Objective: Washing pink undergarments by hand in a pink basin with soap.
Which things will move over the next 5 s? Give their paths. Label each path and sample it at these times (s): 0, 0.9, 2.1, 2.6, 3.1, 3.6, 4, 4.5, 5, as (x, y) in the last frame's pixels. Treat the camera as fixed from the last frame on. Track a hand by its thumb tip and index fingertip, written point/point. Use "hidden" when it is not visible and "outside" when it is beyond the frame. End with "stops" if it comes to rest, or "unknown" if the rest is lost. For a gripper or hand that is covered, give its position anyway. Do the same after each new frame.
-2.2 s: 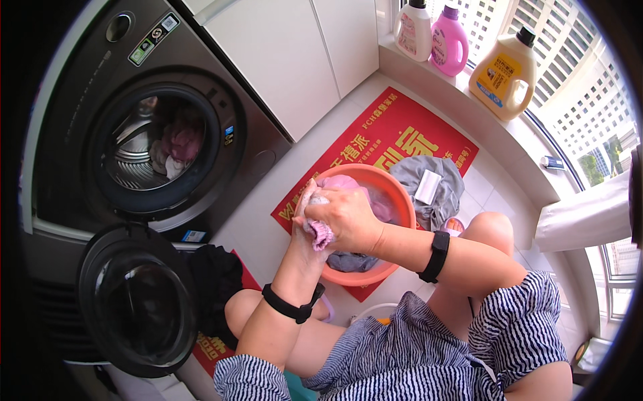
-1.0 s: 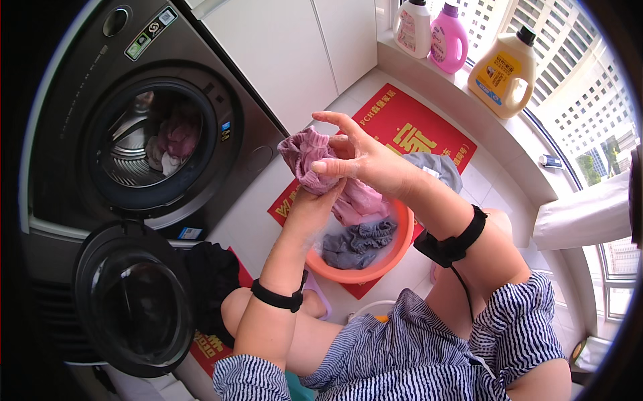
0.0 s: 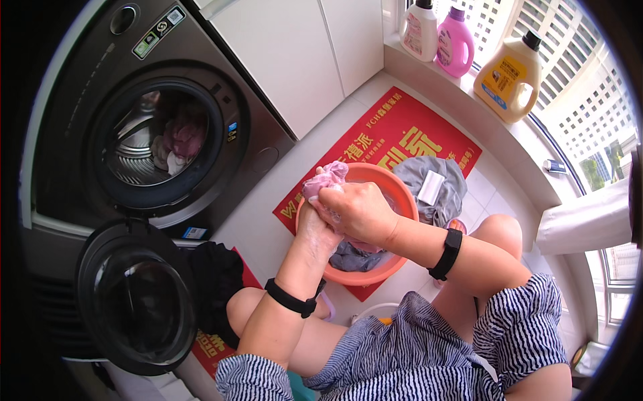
pink undergarment: (328, 184) (334, 182) (349, 186) (326, 198) (332, 194) (358, 195) (328, 192) (321, 201) (326, 202)
left hand: (321, 169)/(339, 169) (333, 193)/(326, 166) (321, 212)/(321, 190) (308, 165)/(339, 172) (322, 172)/(349, 172) (362, 212)/(355, 183) (309, 184)/(324, 178) (275, 170)/(288, 172) (310, 173)/(332, 183)
right hand: (317, 211)/(332, 205) (352, 150)/(352, 163) (372, 144)/(361, 151) (325, 214)/(323, 195) (312, 205)/(328, 203) (341, 141)/(347, 159) (338, 190)/(346, 149) (349, 181)/(339, 177) (319, 243)/(326, 232)

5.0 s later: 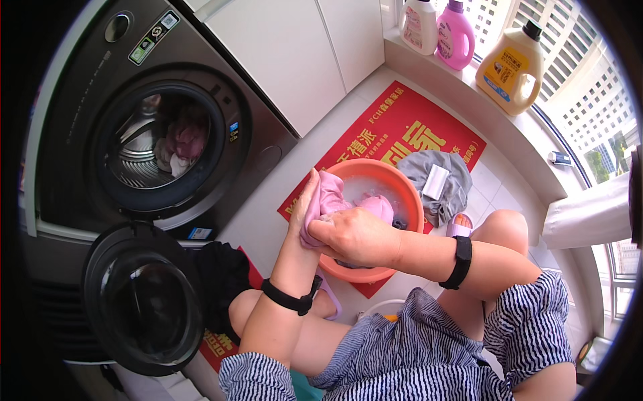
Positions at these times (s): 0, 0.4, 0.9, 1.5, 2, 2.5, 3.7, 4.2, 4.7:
pink undergarment: (328, 200) (330, 195) (343, 198) (339, 198) (338, 198) (338, 207) (350, 209) (332, 195) (326, 189)
left hand: (311, 171)/(333, 180) (319, 168)/(342, 176) (322, 173)/(344, 179) (305, 185)/(306, 184) (320, 205)/(292, 187) (308, 182)/(318, 183) (327, 182)/(336, 175) (324, 197)/(310, 159) (295, 207)/(295, 157)
right hand: (321, 242)/(328, 230) (312, 229)/(330, 220) (308, 229)/(331, 227) (353, 146)/(348, 176) (350, 181)/(347, 182) (347, 176)/(342, 186) (337, 159)/(348, 166) (342, 180)/(328, 151) (349, 157)/(347, 156)

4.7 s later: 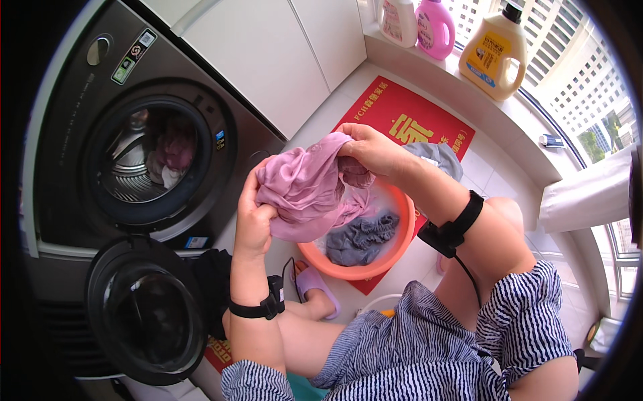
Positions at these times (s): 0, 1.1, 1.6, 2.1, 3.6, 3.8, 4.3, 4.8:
pink undergarment: (309, 188) (308, 197) (308, 201) (339, 178) (293, 187) (292, 185) (285, 185) (279, 189)
left hand: (280, 209)/(277, 159) (292, 180)/(309, 179) (302, 186)/(318, 178) (345, 216)/(335, 184) (269, 204)/(235, 140) (268, 185)/(221, 136) (245, 183)/(206, 142) (252, 188)/(225, 135)
right hand: (331, 155)/(329, 154) (320, 245)/(297, 231) (315, 217)/(313, 204) (343, 86)/(342, 111) (346, 160)/(338, 164) (343, 158)/(345, 159) (355, 160)/(350, 151) (346, 204)/(338, 182)

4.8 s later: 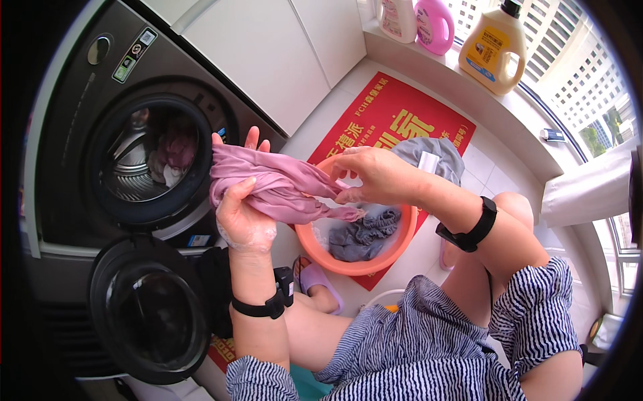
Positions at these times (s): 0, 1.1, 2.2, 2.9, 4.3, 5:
pink undergarment: (279, 184) (314, 177) (340, 200) (333, 183) (342, 194) (329, 192)
left hand: (252, 183)/(225, 131) (291, 183)/(284, 148) (340, 228)/(340, 198) (352, 196)/(353, 188) (332, 186)/(360, 184) (326, 182)/(332, 177)
right hand: (347, 198)/(339, 177) (324, 155)/(347, 149) (322, 178)/(325, 183) (334, 176)/(334, 163) (347, 211)/(339, 189) (413, 144)/(413, 144)

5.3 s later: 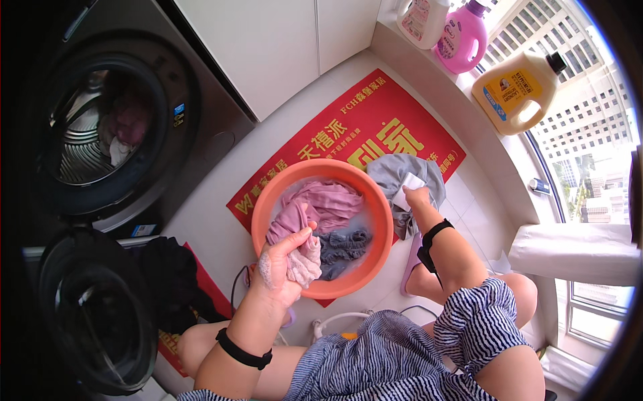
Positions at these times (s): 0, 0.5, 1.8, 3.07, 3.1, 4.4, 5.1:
pink undergarment: (309, 216) (304, 210) (306, 255) (292, 254) (287, 253) (273, 218) (311, 227)
white soap bar: (409, 189) (409, 193) (318, 252) (295, 254) (290, 267) (291, 271) (416, 176)
left hand: (305, 229)/(304, 212) (292, 223)/(294, 207) (285, 216)/(325, 206) (276, 211)/(294, 216) (279, 209)/(296, 211) (286, 210)/(298, 186) (313, 236)/(320, 223)
right hand: (401, 188)/(420, 188) (399, 194)/(422, 188) (328, 273)/(327, 194) (307, 262)/(303, 213) (302, 275)/(291, 234) (308, 283)/(283, 253) (412, 174)/(417, 169)

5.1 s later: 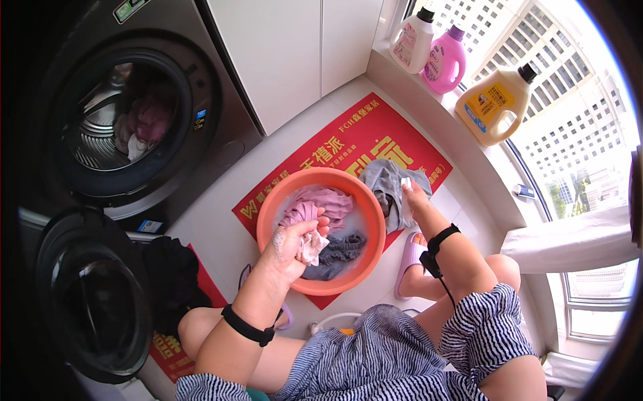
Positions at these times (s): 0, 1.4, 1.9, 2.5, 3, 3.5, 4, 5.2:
pink undergarment: (314, 216) (326, 212) (319, 223) (322, 229) (307, 219) (326, 206) (317, 227) (326, 210)
white soap bar: (407, 185) (394, 218) stops
left hand: (316, 221)/(322, 213) (303, 194)/(322, 194) (303, 198)/(323, 202) (314, 193)/(338, 189) (280, 177)/(294, 178) (299, 194)/(316, 199) (287, 178)/(308, 181) (308, 185)/(329, 193)
right hand: (404, 184)/(409, 181) (297, 242)/(312, 244) (293, 250)/(311, 254) (308, 201)/(319, 209) (310, 240)/(303, 205) (296, 232)/(315, 237) (311, 196)/(313, 197) (294, 236)/(314, 234)

